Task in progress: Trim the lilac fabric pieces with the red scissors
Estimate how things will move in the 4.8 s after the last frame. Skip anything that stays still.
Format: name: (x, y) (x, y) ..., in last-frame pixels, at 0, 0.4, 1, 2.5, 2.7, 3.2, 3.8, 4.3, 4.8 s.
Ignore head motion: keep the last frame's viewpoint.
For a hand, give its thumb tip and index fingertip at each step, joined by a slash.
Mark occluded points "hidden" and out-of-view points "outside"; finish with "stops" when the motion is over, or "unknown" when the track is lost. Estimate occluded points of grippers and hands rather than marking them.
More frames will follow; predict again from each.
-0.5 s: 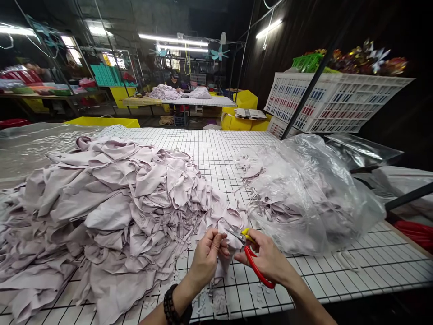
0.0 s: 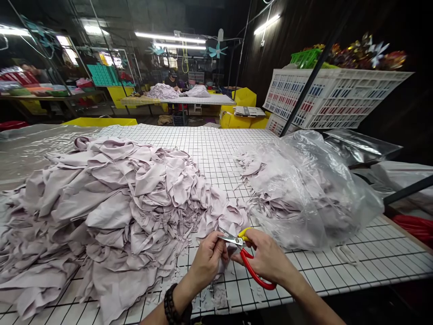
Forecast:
red and yellow scissors: (246, 252) (247, 255) (230, 218) (233, 234) (230, 236) (225, 257) (232, 227) (232, 227) (241, 242)
lilac fabric piece: (228, 228) (228, 231) (219, 238) (209, 223) (207, 226) stops
left hand: (225, 240)/(229, 243) (227, 242)/(230, 249) (211, 254)/(216, 266) (198, 193)/(198, 198) (193, 202)/(191, 208) (227, 237)/(229, 253) (220, 228)/(225, 237) (214, 225)/(218, 231) (221, 230)/(223, 239)
right hand: (237, 254)/(248, 249) (238, 255)/(252, 256) (228, 225)/(231, 220) (227, 244)/(228, 236) (225, 243)/(229, 238) (233, 253)/(230, 256) (221, 226)/(225, 221) (222, 228)/(226, 226) (232, 250)/(242, 240)

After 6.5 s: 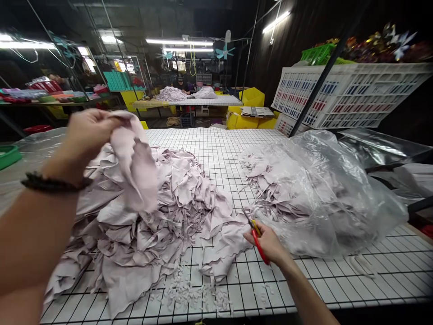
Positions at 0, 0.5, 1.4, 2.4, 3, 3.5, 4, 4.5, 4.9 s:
red and yellow scissors: (256, 235) (245, 217) (279, 229) (257, 271) (235, 239) (248, 254) (243, 254) (250, 251) (222, 215)
lilac fabric piece: (137, 162) (92, 167) stops
lilac fabric piece: (221, 211) (221, 211) (229, 218) (229, 232) (224, 227) (225, 225) (224, 225) (224, 227) (220, 237)
left hand: (121, 123)/(122, 127) (210, 208)/(204, 210) unknown
right hand: (246, 233)/(252, 234) (238, 218)/(242, 218) (262, 234)/(265, 234) (242, 263)/(245, 261) (225, 238)/(229, 236) (240, 258)/(250, 254) (237, 253)/(244, 253) (241, 247)/(251, 252) (225, 214)/(225, 213)

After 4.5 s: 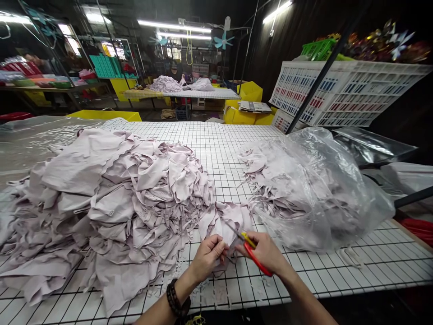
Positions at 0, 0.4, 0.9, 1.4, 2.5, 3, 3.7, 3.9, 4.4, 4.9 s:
red and yellow scissors: (249, 246) (220, 211) (273, 207) (287, 271) (257, 236) (244, 252) (246, 255) (245, 254) (265, 244) (245, 229)
lilac fabric piece: (223, 224) (219, 233) (214, 224) (212, 231) (211, 230) (209, 229) (210, 230) (210, 229) (215, 231) (196, 211)
left hand: (225, 242)/(227, 250) (219, 251)/(220, 260) (194, 234)/(192, 237) (235, 235)/(240, 237) (223, 232)/(227, 238) (226, 235)/(226, 245) (228, 238)/(227, 248) (227, 239)/(227, 248) (212, 233)/(212, 227) unknown
right hand: (240, 243)/(250, 248) (223, 210)/(223, 209) (262, 199)/(265, 204) (269, 263)/(268, 265) (250, 240)/(256, 240) (236, 259)/(248, 251) (237, 257)/(251, 257) (237, 255)/(250, 257) (256, 241)/(266, 247) (248, 232)/(249, 231)

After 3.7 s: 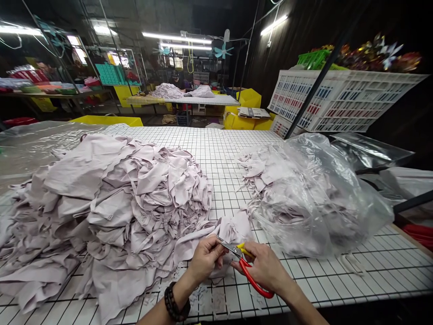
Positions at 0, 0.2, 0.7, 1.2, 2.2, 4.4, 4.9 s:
red and yellow scissors: (244, 261) (244, 260) (264, 250) (244, 234) (264, 249) hidden hidden
lilac fabric piece: (208, 235) (208, 234) (214, 236) (195, 216) (141, 161) hidden hidden
lilac fabric piece: (221, 257) (221, 257) (221, 257) (221, 257) (229, 251) hidden hidden
left hand: (226, 244)/(226, 253) (226, 244)/(225, 253) (211, 238)/(211, 232) unknown
right hand: (235, 263)/(250, 263) (236, 261)/(248, 263) (255, 246)/(265, 253) (247, 238)/(248, 237) (250, 246)/(255, 248) unknown

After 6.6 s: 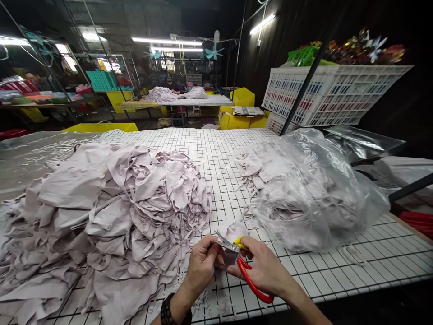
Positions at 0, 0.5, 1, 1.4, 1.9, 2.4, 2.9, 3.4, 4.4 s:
red and yellow scissors: (242, 260) (243, 262) (246, 260) (231, 222) (242, 261) (259, 270) (236, 234) (238, 248) (242, 261)
lilac fabric piece: (230, 240) (230, 240) (231, 242) (221, 250) (198, 260) (212, 265) (210, 260) (214, 268) (207, 262)
left hand: (221, 243)/(223, 250) (223, 245)/(224, 252) (220, 248)/(222, 255) (202, 254)/(205, 263) (225, 249)/(233, 268) (210, 241)/(214, 250) (218, 250)/(223, 258) (215, 243)/(220, 248) (219, 247)/(223, 257)
right hand: (233, 268)/(243, 259) (235, 263)/(246, 261) (238, 258)/(253, 262) (232, 225)/(235, 224) (229, 264)/(235, 261) (255, 271)/(263, 279) (226, 236)/(227, 233) (228, 251)/(237, 252) (235, 262)/(247, 263)

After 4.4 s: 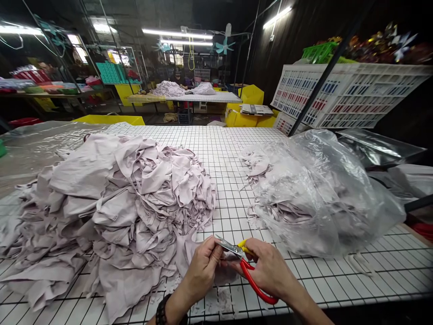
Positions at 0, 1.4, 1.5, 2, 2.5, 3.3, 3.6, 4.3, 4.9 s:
red and yellow scissors: (246, 261) (249, 182) (253, 174) (242, 177) (251, 178) (302, 234) (317, 231) (284, 220) (232, 243)
lilac fabric piece: (210, 259) (121, 126) (123, 142) hidden hidden hidden hidden hidden hidden
bunch of lilac fabric pieces: hidden (262, 164) (262, 164) (262, 164) (220, 229) (240, 237) (241, 239) (232, 242) (242, 240)
left hand: (223, 245)/(226, 256) (150, 134)/(132, 123) (179, 166)/(173, 151) (219, 202)/(217, 183) (213, 198)/(228, 200) (211, 219)/(207, 234) (202, 235)/(204, 231) (194, 255)/(200, 253) (205, 231)/(210, 229)
right hand: (238, 262)/(251, 264) (247, 182)/(249, 180) (250, 174)/(253, 171) (242, 179)/(241, 177) (239, 185)/(246, 183) (287, 222)/(296, 226) (306, 224)/(311, 226) (272, 219)/(276, 216) (227, 244)/(230, 242)

